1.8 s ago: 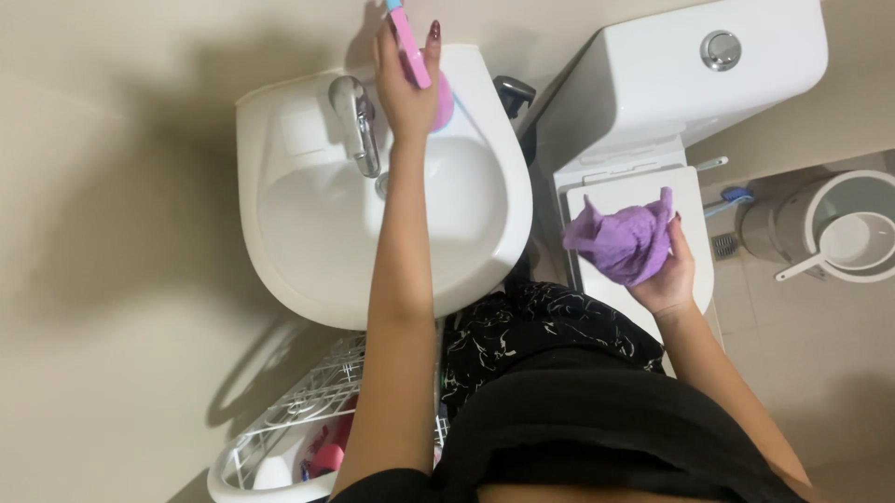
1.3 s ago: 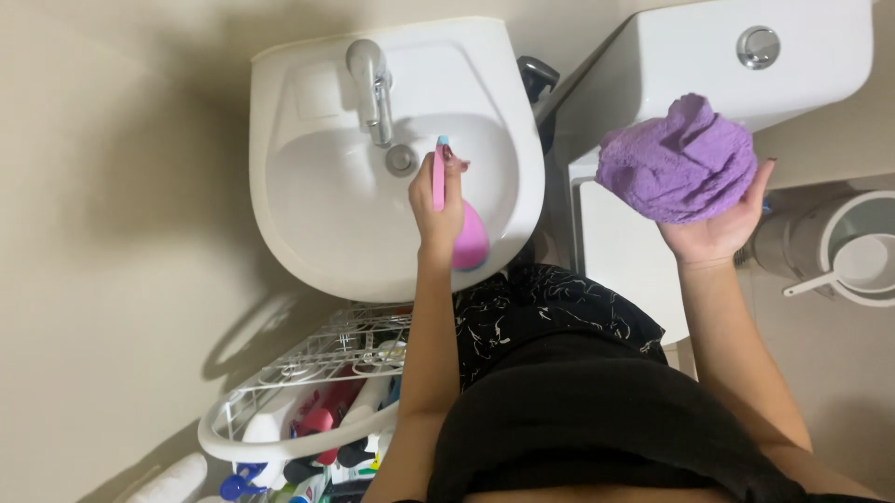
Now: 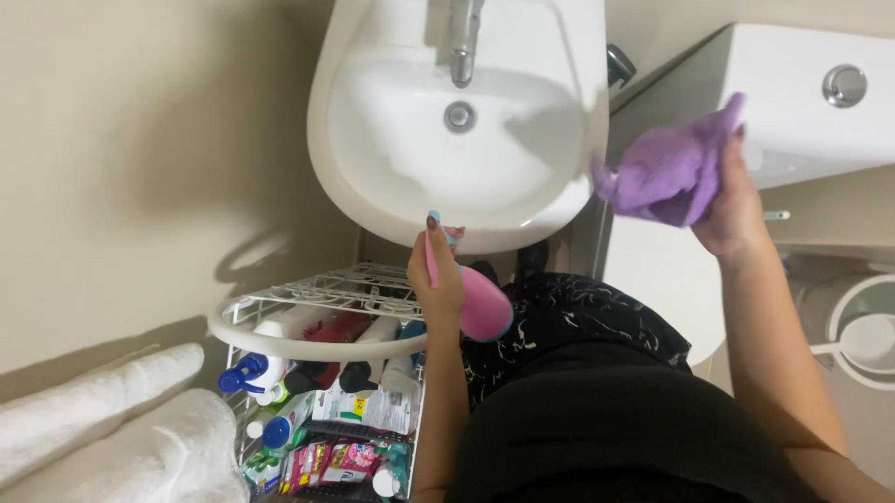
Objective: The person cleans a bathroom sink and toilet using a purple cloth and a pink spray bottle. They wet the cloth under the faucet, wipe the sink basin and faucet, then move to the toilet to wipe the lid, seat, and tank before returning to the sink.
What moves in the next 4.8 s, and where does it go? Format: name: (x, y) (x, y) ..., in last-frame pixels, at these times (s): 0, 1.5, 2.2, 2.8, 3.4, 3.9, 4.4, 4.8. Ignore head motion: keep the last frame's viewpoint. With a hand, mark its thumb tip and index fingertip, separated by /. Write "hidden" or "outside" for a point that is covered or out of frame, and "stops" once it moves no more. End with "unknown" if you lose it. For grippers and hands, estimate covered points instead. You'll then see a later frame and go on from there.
pink spray bottle: (473, 293) (449, 307) (441, 295) (452, 300) (453, 280) (447, 265) (441, 259) (444, 256)
purple cloth: (668, 170) (329, 109) (492, 150) (391, 95) (581, 33) (528, 53) (489, 19) (523, 158)
left hand: (434, 224)/(461, 233) (445, 301)/(446, 277) (438, 285)/(447, 269) (462, 288)/(460, 276) (455, 269)/(460, 258) (440, 249)/(445, 238) (426, 245)/(434, 236) (426, 240)/(437, 230)
right hand: (743, 133)/(682, 130) (319, 145)/(315, 122) (454, 177)/(467, 151) (414, 85)/(405, 61) (633, 10)/outside (514, 85)/(549, 31) (491, 49)/(497, 14) (542, 157)/(546, 152)

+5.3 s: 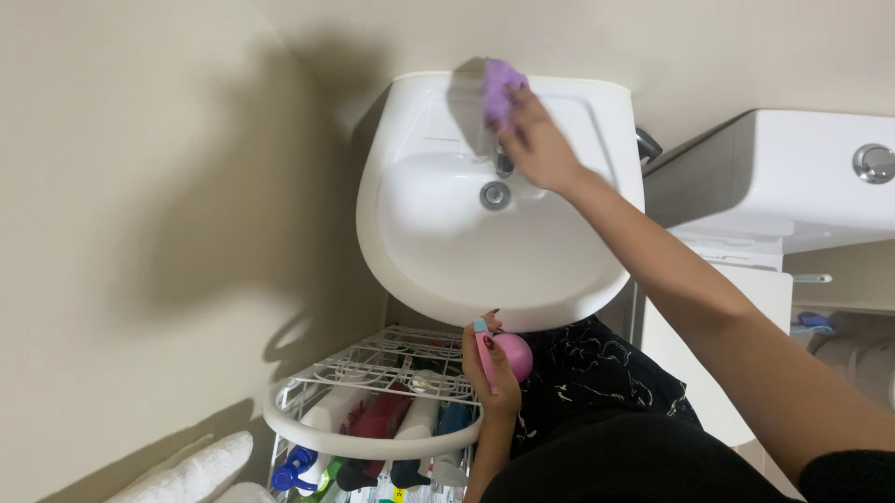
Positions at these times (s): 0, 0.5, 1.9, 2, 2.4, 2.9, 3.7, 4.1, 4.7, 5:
pink spray bottle: (506, 356) (478, 355) (592, 221) (609, 191) (619, 98) (617, 87) (673, 163) stops
purple cloth: (501, 91) (508, 95) (675, 208) (691, 211) (659, 243) (684, 249) (679, 141) (634, 193) (634, 180) (577, 195)
left hand: (488, 338)/(496, 321) (478, 340)/(485, 323) (562, 184)/(540, 160) (575, 156)/(552, 130) (617, 79)/(578, 36) (593, 86)/(556, 31) (609, 215)/(588, 179) (655, 220)/(643, 172) (557, 180)/(607, 188) (508, 141)/(538, 132)
right hand: (514, 119)/(509, 108) (525, 83)/(504, 83) (675, 207)/(707, 201) (686, 210)/(723, 192) (705, 252)/(706, 210) (671, 268)/(671, 216) (803, 82)/(819, 80) (645, 199)/(613, 189) (617, 166)/(634, 144) (582, 205)/(585, 174)

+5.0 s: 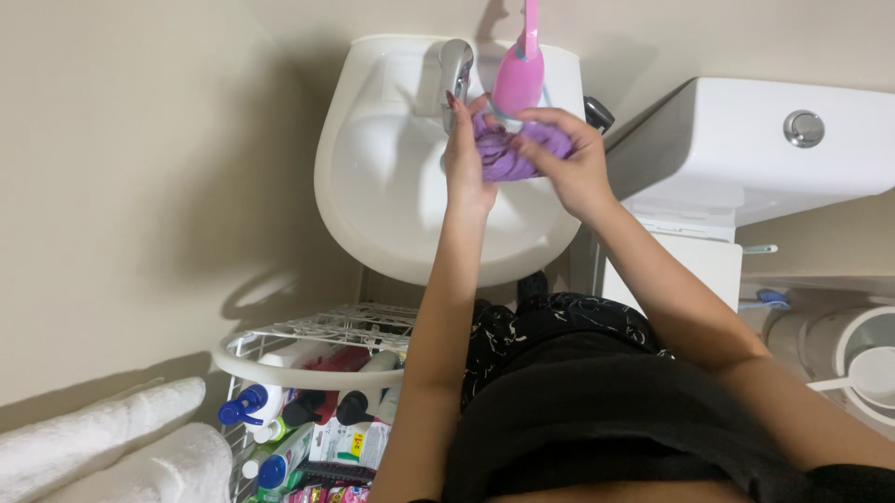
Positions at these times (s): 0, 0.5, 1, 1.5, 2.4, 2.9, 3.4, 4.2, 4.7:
purple cloth: (515, 151) (546, 151) (540, 103) (506, 128) (515, 165) (482, 164) (457, 164) (433, 62) (494, 96)
left hand: (454, 105)/(485, 99) (620, 228)/(603, 198) (551, 143)/(494, 84) (460, 56)/(535, 58) (555, 199)/(552, 198) (520, 181)/(519, 178) (482, 189)/(486, 182) (393, 42)/(464, 42) (425, 43)/(468, 71)
right hand: (511, 153)/(513, 125) (528, 102)/(542, 136) (556, 38)/(554, 67) (494, 158)/(521, 140) (453, 131)/(496, 152) (415, 146)/(455, 160) (399, 153)/(439, 168) (465, 123)/(449, 113) (556, 22)/(540, 52)

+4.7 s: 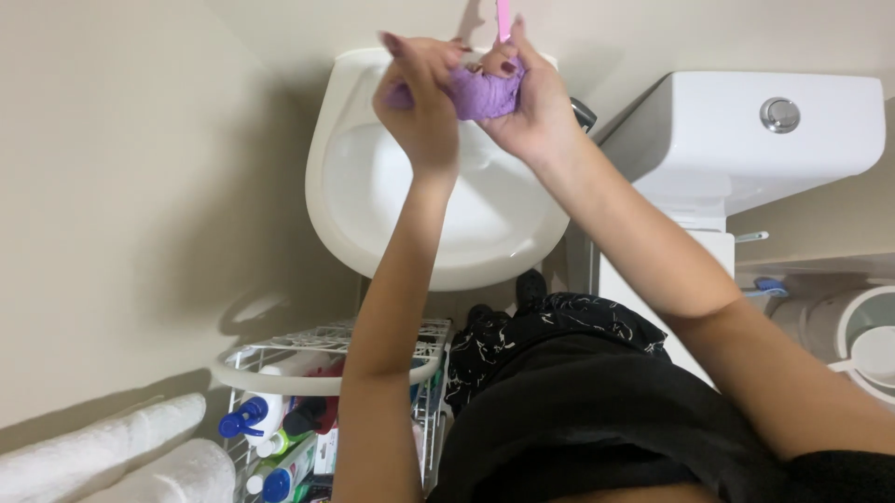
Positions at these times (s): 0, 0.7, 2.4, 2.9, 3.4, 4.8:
purple cloth: (473, 92) (510, 138) (669, 110) (555, 205) (586, 122) (652, 122)
left hand: (395, 43)/(443, 69) (583, 190)/(549, 175) (507, 61)/(527, 75) (530, 153)/(528, 149) (519, 105)/(518, 89) (542, 114)/(537, 94)
right hand: (531, 15)/(517, 45) (448, 110)/(478, 126) (894, 12)/(839, 46) (648, 177)/(640, 150) (678, 134)/(692, 84) (774, 105)/(783, 92)

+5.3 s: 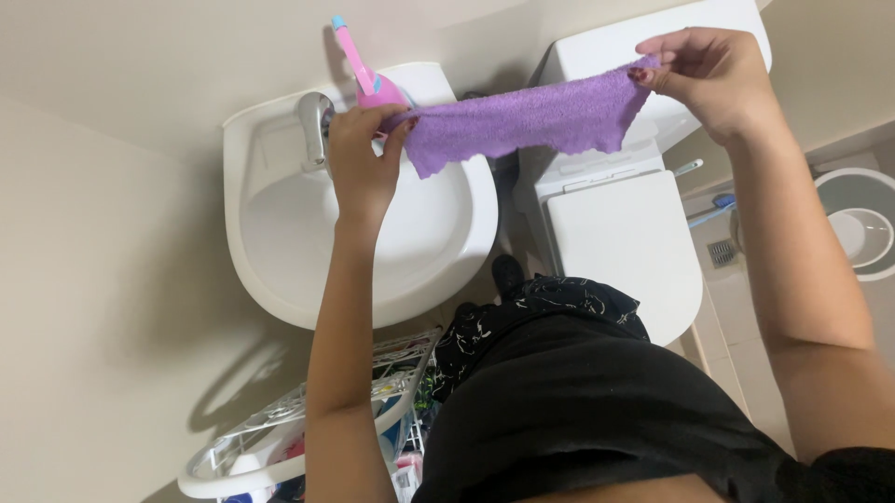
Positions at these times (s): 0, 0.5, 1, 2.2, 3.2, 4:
pink spray bottle: (373, 87) (373, 87) (373, 87) (373, 87) (370, 102) (383, 187)
purple cloth: (524, 123) (515, 132) (503, 139) (528, 137) (629, 156) (638, 163)
left hand: (409, 124)/(402, 113) (378, 125)/(381, 128) (387, 113)/(390, 132) (522, 158)/(521, 142) (396, 97)/(318, 65) (350, 139)/(367, 134)
right hand: (644, 77)/(644, 51) (652, 78)/(662, 79) (605, 66)/(602, 69) (571, 141)/(558, 135) (680, 152)/(646, 120) (686, 161)/(656, 130)

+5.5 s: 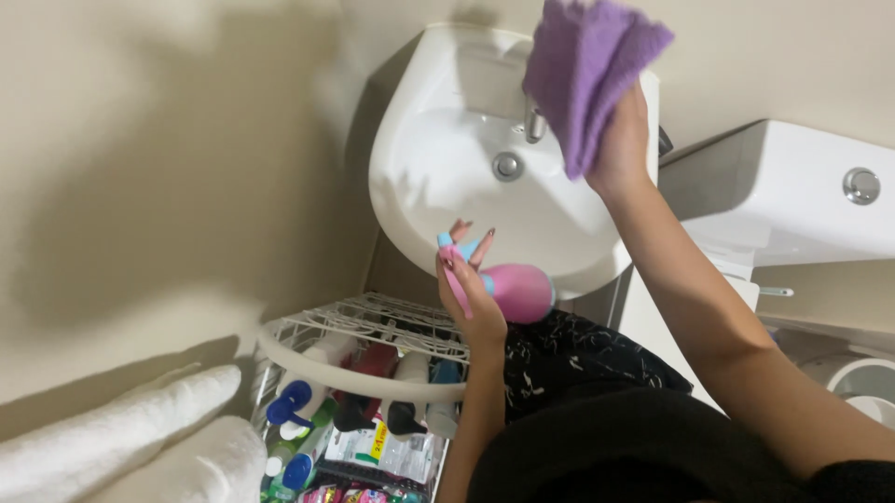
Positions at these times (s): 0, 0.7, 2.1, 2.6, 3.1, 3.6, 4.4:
pink spray bottle: (503, 288) (478, 266) (465, 248) (467, 254) (468, 250) (468, 246) (479, 242)
purple cloth: (587, 73) (424, 52) (396, 91) (427, 105) (488, 217) (471, 132) (457, 158)
left hand: (450, 254)/(460, 224) (434, 275)/(438, 256) (452, 257)/(451, 236) (448, 261)/(451, 240) (439, 253)/(450, 235) (438, 250)/(450, 233) (443, 245)/(456, 229)
right hand: (621, 67)/(588, 43) (395, 78)/(387, 50) (414, 107)/(395, 88) (430, 135)/(420, 107) (498, 235)/(482, 218) (475, 159)/(464, 131) (469, 186)/(450, 161)

